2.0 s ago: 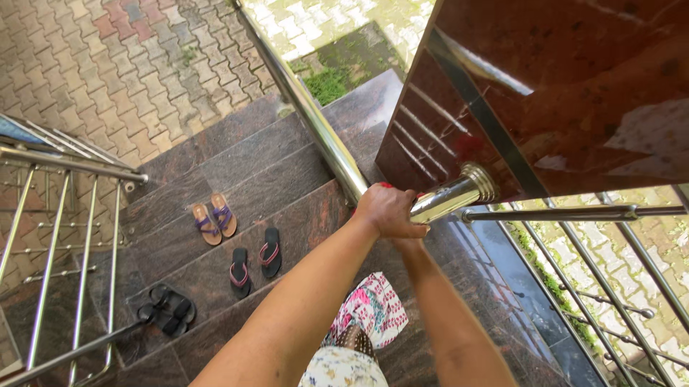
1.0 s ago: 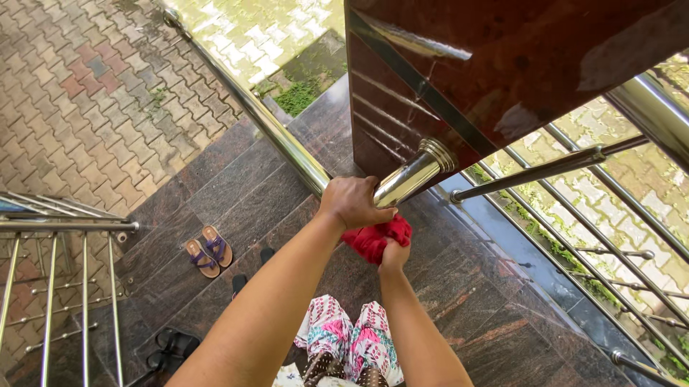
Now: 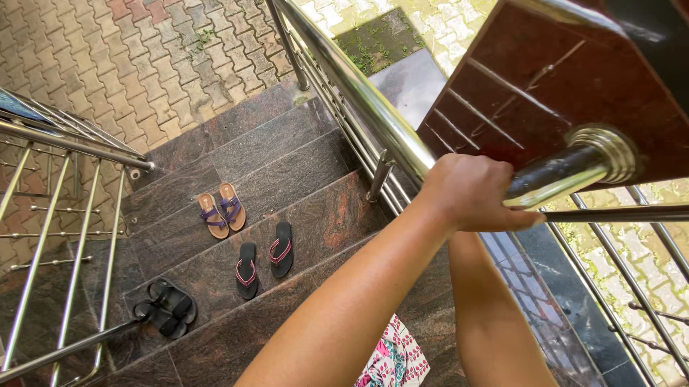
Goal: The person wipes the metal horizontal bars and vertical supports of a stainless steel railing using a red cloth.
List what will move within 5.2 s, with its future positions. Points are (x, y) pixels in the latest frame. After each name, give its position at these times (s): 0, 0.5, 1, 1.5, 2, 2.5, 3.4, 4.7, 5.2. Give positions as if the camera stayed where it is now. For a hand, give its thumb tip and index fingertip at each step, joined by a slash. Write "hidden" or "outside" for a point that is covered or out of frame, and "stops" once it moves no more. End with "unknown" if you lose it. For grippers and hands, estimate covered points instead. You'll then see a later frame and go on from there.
red cloth: (456, 196) (439, 222) (428, 215) (419, 209) (452, 214) (434, 204) (416, 202) (435, 203) (417, 205)
left hand: (535, 226)/(489, 198) (483, 188)/(448, 181) (439, 145)/(437, 151) (434, 146)/(433, 153) (434, 144)/(434, 149) (431, 148)/(432, 152) (365, 237)/(356, 227) (390, 249)/(388, 244) (389, 251)/(386, 247)
right hand: (440, 178)/(436, 167) (442, 224)/(444, 210) (393, 199)/(404, 187) (379, 192)/(396, 173) (456, 219)/(461, 208) (423, 214)/(425, 207) (401, 212)/(414, 200) (403, 218)/(432, 210) (434, 219)/(429, 208)

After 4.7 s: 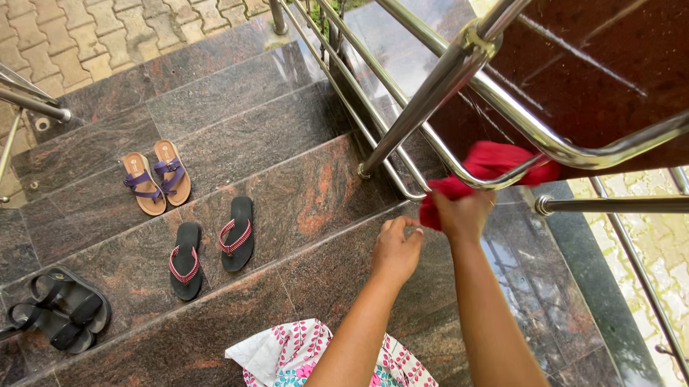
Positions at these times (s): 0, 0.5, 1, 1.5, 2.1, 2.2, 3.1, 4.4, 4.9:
red cloth: (487, 172) (455, 174) (442, 175) (429, 177) (443, 185) (444, 188) (446, 196) (471, 206) (453, 197)
left hand: (419, 235)/(413, 227) (415, 238)/(408, 232) (413, 233)/(407, 230) (402, 221)/(399, 221) (394, 220)/(392, 221) (392, 213)/(390, 214) (417, 220)/(417, 224) (421, 221)/(420, 224) (409, 219)/(409, 220)
right hand: (435, 192)/(479, 182) (479, 196)/(474, 180) (453, 196)/(457, 187) (419, 183)/(440, 152) (412, 159)/(417, 151) (407, 159)/(412, 146) (450, 214)/(451, 192) (474, 193)/(498, 186) (442, 206)/(440, 187)

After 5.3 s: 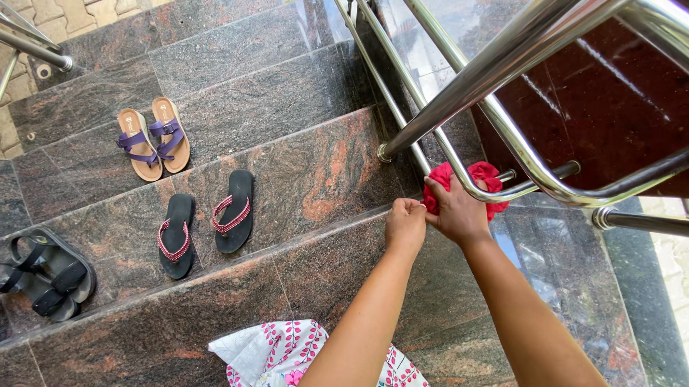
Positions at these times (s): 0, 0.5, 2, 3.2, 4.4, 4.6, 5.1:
red cloth: (465, 185) (470, 185) (476, 154) outside hidden hidden hidden
left hand: (422, 207)/(417, 208) (412, 181)/(406, 183) (433, 191)/(433, 196) outside/(452, 339) unknown
right hand: (425, 209)/(428, 175) (426, 159)/(432, 139) (461, 155)/(478, 149) outside unknown

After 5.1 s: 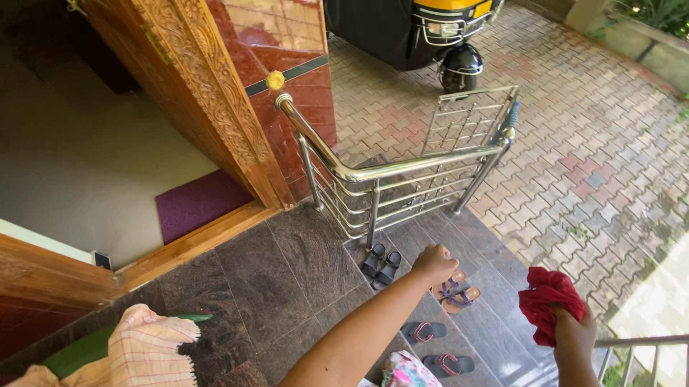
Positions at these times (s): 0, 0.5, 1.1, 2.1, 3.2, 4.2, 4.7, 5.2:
red cloth: (550, 301) (529, 251) (402, 176) (365, 161) (347, 148) (337, 140) (342, 147) (333, 135)
left hand: (455, 261)/(444, 253) (429, 233)/(421, 228) (350, 190)/(348, 184) (349, 179)/(345, 175) (336, 181)/(333, 180) (337, 183)/(333, 181) (336, 185)/(333, 184) (337, 185)/(336, 187)
right hand: (555, 303)/(563, 293) (532, 253)/(535, 243) (401, 189)/(414, 168) (355, 173)/(345, 155) (347, 160)/(335, 142) (340, 154)/(338, 124) (344, 160)/(345, 132) (336, 151)/(345, 122)

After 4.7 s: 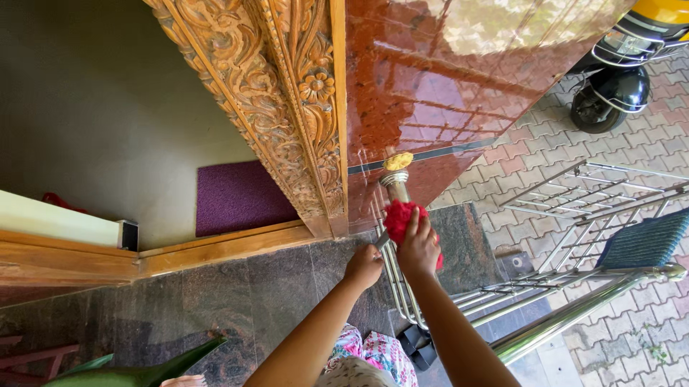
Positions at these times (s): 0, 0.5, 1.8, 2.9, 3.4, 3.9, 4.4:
red cloth: (405, 223) (399, 196) (403, 208) (404, 234) (413, 254) (425, 272) (427, 287)
right hand: (402, 239)/(417, 206) (395, 219)/(420, 185) (392, 219)/(415, 204) (396, 254)/(393, 223) (401, 268)/(395, 237) (404, 276)/(397, 254) (407, 292)/(398, 270)

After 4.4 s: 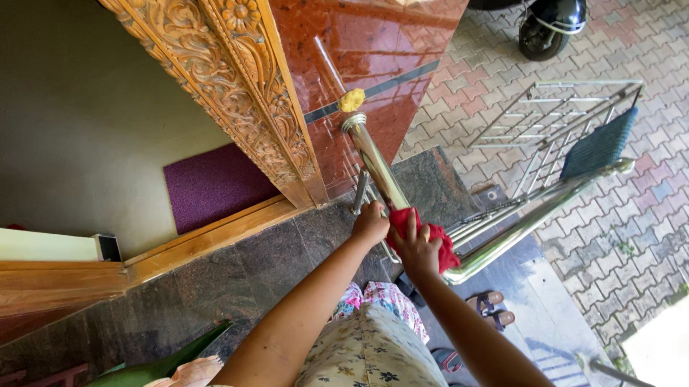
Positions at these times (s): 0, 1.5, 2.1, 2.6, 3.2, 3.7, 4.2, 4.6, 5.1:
red cloth: (423, 235) (412, 241) (434, 261) (430, 255) (417, 244) (407, 227) (415, 229) (391, 201) (392, 187)
left hand: (382, 218)/(380, 207) (389, 224)/(404, 207) (385, 232)/(402, 214) (390, 233)/(398, 214) (387, 226)/(404, 209) (374, 214)/(385, 193) (376, 218)/(379, 193) (377, 221)/(377, 194) (371, 219)/(368, 191)
right hand: (404, 244)/(392, 224) (403, 252)/(403, 237) (428, 284)/(425, 247) (421, 280)/(425, 245) (406, 259)/(417, 237) (383, 232)/(407, 198) (395, 230)/(391, 198) (381, 217)/(406, 182) (379, 190)/(378, 158)

